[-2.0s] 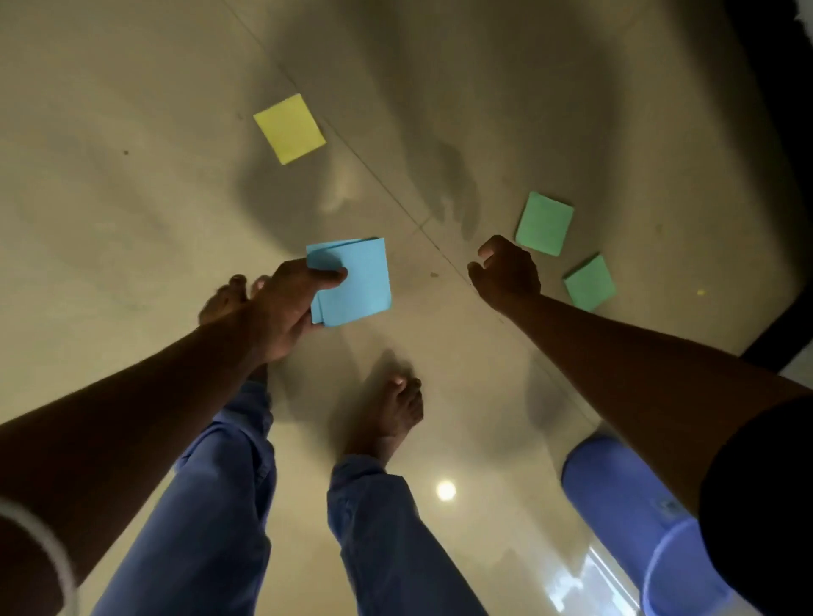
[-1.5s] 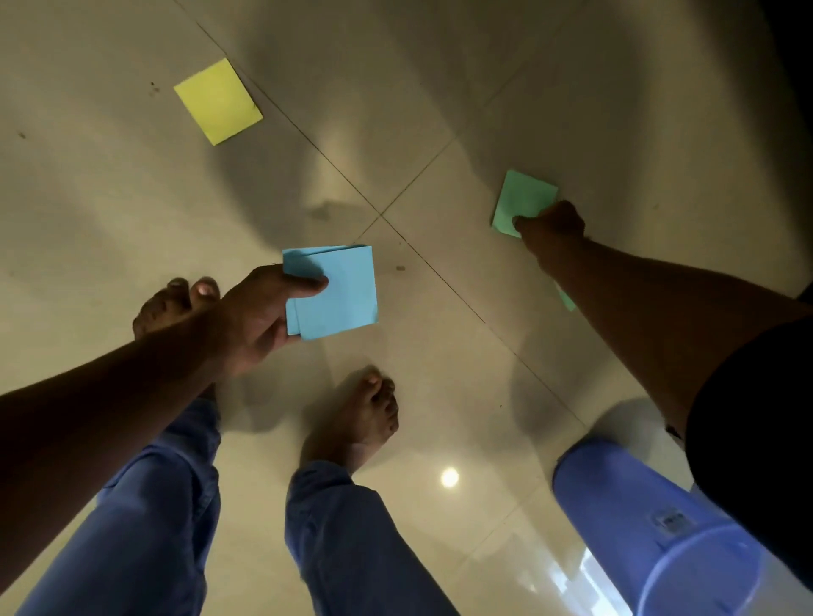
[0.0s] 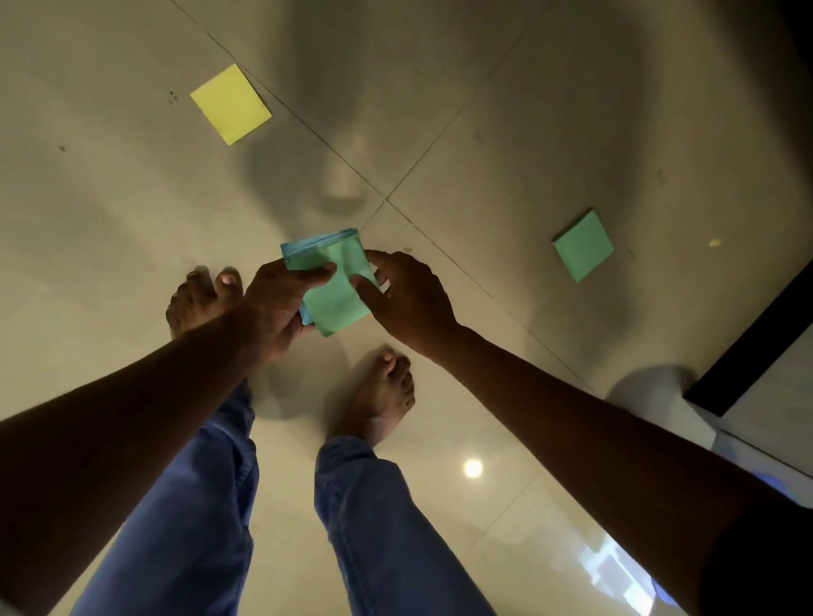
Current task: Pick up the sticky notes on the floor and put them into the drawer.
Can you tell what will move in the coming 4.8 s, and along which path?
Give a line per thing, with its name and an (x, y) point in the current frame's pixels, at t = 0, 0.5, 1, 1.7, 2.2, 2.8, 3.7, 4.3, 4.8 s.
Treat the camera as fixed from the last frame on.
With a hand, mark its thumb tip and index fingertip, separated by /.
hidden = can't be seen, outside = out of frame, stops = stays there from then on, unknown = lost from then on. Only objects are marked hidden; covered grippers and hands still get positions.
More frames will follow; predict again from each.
blue sticky note stack: (318, 264) (363, 287) (366, 295) (327, 266) (278, 258) hidden hidden hidden hidden
green sticky note: (334, 283) (378, 300) (381, 308) (337, 274) (276, 268) hidden hidden hidden hidden
green sticky note: (583, 245) (583, 245) (570, 257) (416, 231) (262, 238) (154, 228) (7, 227) outside outside
yellow sticky note: hidden (310, 280) (310, 280) (310, 280) (310, 280) (310, 280) (294, 279) (192, 133) (87, 166)
left hand: (336, 269)/(336, 258) (372, 287)/(373, 272) (373, 295)/(375, 283) (337, 260)/(334, 254) (276, 234)/(306, 238) (250, 252)/(255, 244) (158, 264)/(168, 248) (125, 223)/(138, 215) (78, 133)/(118, 154)
right hand: (359, 274)/(366, 254) (552, 261)/(579, 252) (551, 253)/(605, 208) (454, 236)/(443, 215) (333, 243)/(337, 221) (271, 249)/(257, 201) (329, 300)/(317, 256) (238, 140)/(226, 129) (145, 163)/(153, 145)

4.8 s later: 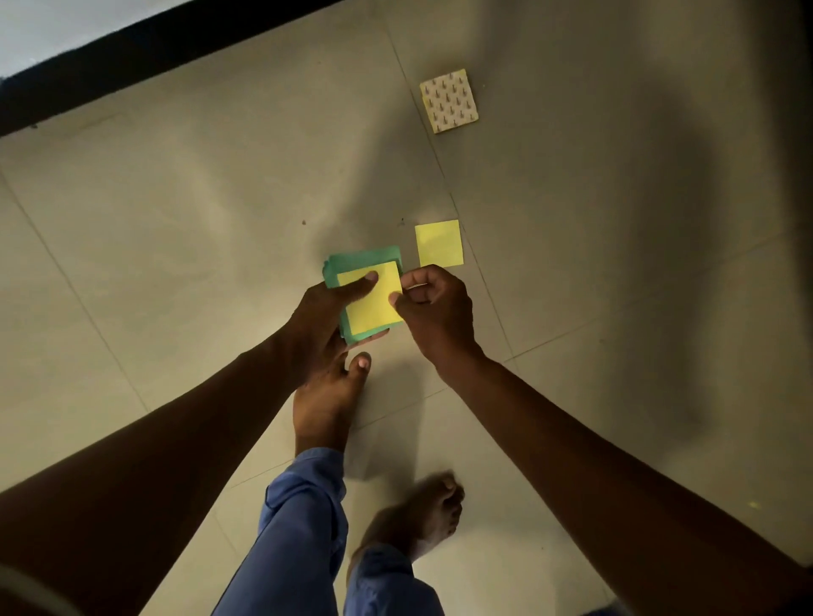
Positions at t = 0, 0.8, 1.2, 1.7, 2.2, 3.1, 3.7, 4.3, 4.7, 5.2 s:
green sticky note: (362, 290) (342, 308) (337, 316) (333, 318) (333, 305) (307, 271) (291, 267) (193, 347) outside hidden
yellow sticky note: (371, 297) (332, 310) (328, 318) (321, 316) (319, 312) (292, 275) (272, 277) hidden hidden hidden
yellow sticky note: (440, 244) (436, 244) (432, 255) (375, 281) (334, 301) (306, 274) (291, 270) (199, 350) hidden hidden
yellow sticky pad with patterned back: (450, 100) (450, 100) (450, 100) (450, 100) (450, 100) (447, 94) (380, 168) (256, 338) (5, 555) hidden
left hand: (376, 272)/(379, 281) (343, 308)/(347, 298) (340, 311)/(341, 300) (312, 310)/(328, 305) (336, 305)/(340, 290) (306, 274)/(313, 259) (291, 271)/(297, 255) (194, 349)/(208, 316) unknown
right hand: (393, 294)/(404, 283) (445, 256)/(446, 219) (450, 252)/(441, 236) (395, 257)/(377, 251) (342, 282)/(347, 268) (430, 117)/(481, 73) (403, 169)/(397, 160) (314, 334)/(292, 276) (152, 505)/(85, 352) unknown

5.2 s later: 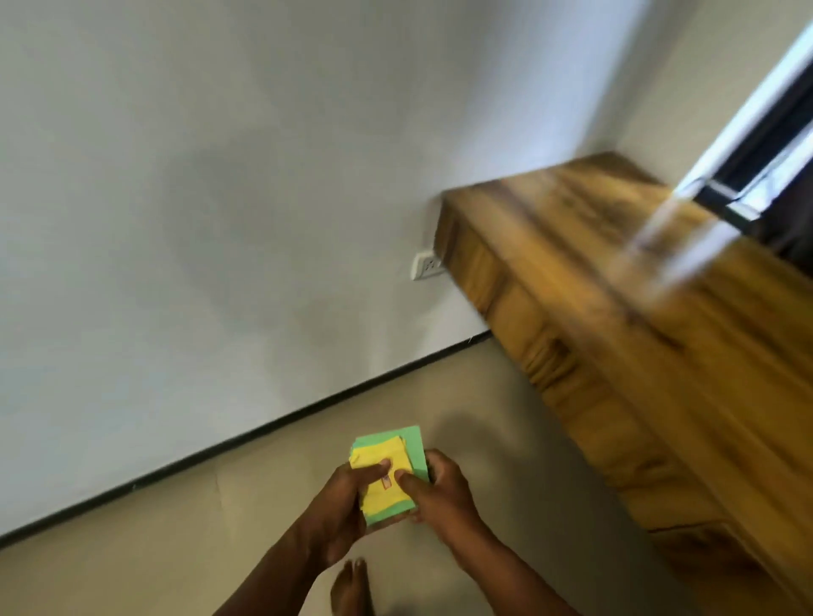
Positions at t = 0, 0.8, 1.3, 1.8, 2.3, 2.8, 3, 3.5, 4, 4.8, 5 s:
green sticky note: (393, 471) (569, 313) (640, 298) (624, 295) (624, 291) (619, 305) (611, 310) stops
yellow sticky pad with patterned back: (384, 478) (559, 312) (627, 294) (614, 293) (616, 293) (611, 304) (604, 309) stops
wooden desk drawer: (559, 381) (559, 381) (559, 381) (559, 381) (559, 381) (559, 381) (559, 381) (559, 381) (559, 381) (499, 349) (481, 359)
left hand: (394, 470)/(407, 463) (559, 321)/(553, 307) (614, 301)/(618, 282) (603, 301)/(609, 279) (596, 296)/(616, 281) (600, 305)/(609, 290) (595, 308)/(600, 289) (560, 314)/(540, 321) (502, 308)/(516, 332) (469, 322)/(479, 346) (451, 343)/(457, 358)
right hand: (398, 477)/(401, 470) (567, 322)/(602, 312) (637, 307)/(673, 309) (619, 308)/(649, 308) (622, 310)/(664, 307) (619, 304)/(647, 321) (617, 311)/(650, 328) (578, 315)/(570, 326) (580, 417)/(565, 408) (570, 455)/(545, 433) (547, 480)/(524, 454)

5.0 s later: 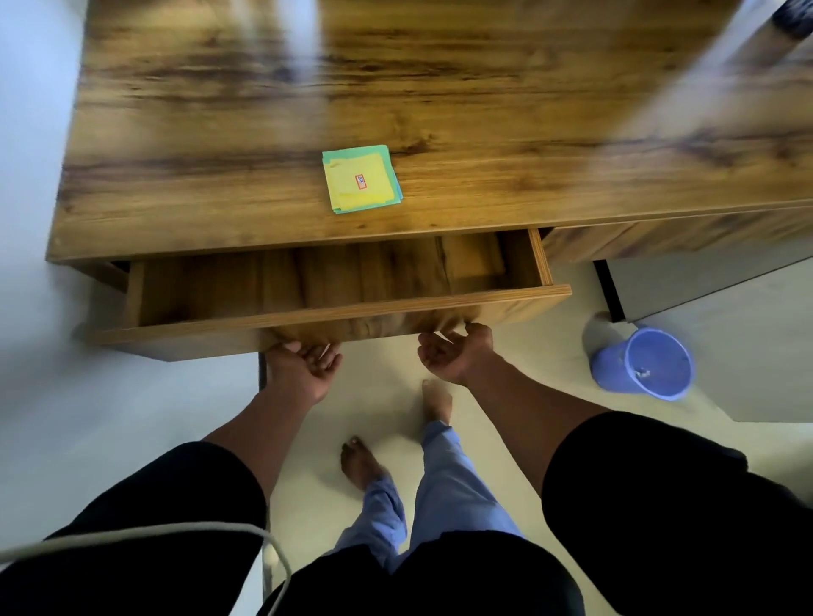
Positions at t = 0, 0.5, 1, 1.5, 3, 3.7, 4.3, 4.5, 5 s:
green sticky note: (363, 177) (363, 177) (363, 177) (363, 177) (362, 177) (365, 182) (368, 175) (361, 182) (377, 301)
yellow sticky pad with patterned back: (360, 182) (360, 182) (360, 182) (360, 182) (358, 184) (363, 190) (364, 186) (360, 193) (378, 309)
wooden desk drawer: (337, 324) (341, 372) (351, 407) (353, 421) (346, 436) stops
left hand: (302, 347)/(318, 344) (315, 404)/(326, 392) (358, 436)/(364, 443) (371, 403)/(365, 401) (345, 207)/(327, 188) (342, 198)/(337, 185) (344, 204)/(330, 189) (327, 190)/(304, 183) (364, 305)/(352, 291)
right hand: (465, 325)/(436, 329) (469, 371)/(439, 374) (448, 411)/(432, 425) (411, 389)/(415, 390) (382, 188)/(409, 186) (365, 196)/(410, 172) (361, 192)/(399, 172) (357, 204)/(390, 183) (378, 324)/(383, 296)

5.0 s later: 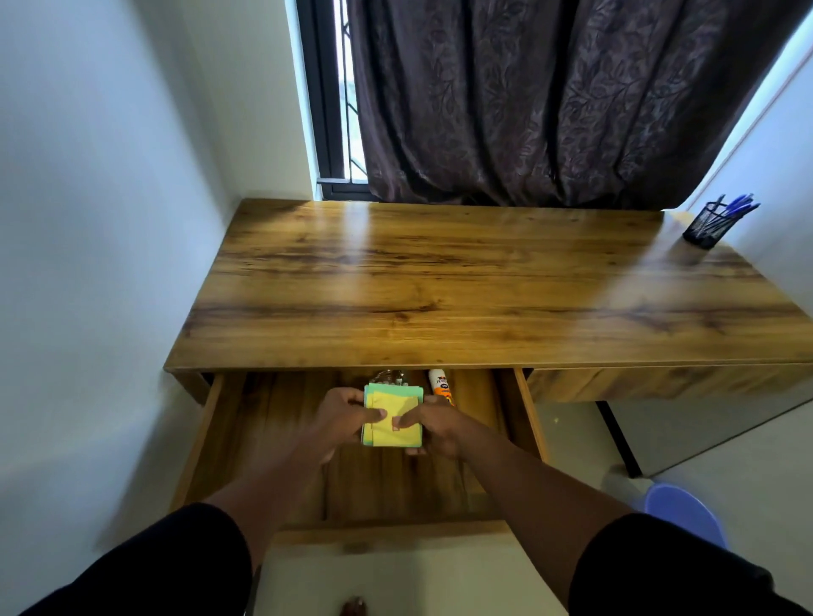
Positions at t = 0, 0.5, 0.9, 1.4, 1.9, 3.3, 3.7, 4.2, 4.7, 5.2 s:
green sticky note: (394, 413) (389, 457) (387, 457) (388, 459) (395, 468) hidden hidden hidden hidden hidden
yellow sticky pad with patterned back: (394, 419) (389, 465) (388, 464) (388, 467) (394, 475) (394, 475) hidden hidden hidden hidden
wooden desk drawer: (368, 536) (368, 536) (368, 536) (368, 536) (367, 542) (363, 422) (356, 405) (341, 391) stops
left hand: (384, 415)/(375, 405) (383, 465)/(368, 455) (381, 465)/(359, 444) (389, 475)/(368, 431) (395, 564)/(380, 453) (385, 418)/(379, 335) (381, 394)/(382, 319) (375, 375)/(380, 321) stops
right hand: (393, 432)/(398, 411) (397, 466)/(417, 442) (395, 464)/(417, 443) (399, 468)/(412, 428) (419, 554)/(408, 493) (412, 417)/(414, 340) (412, 392)/(412, 339) (411, 373)/(406, 332) (410, 363)/(401, 325) (414, 366)/(403, 330)

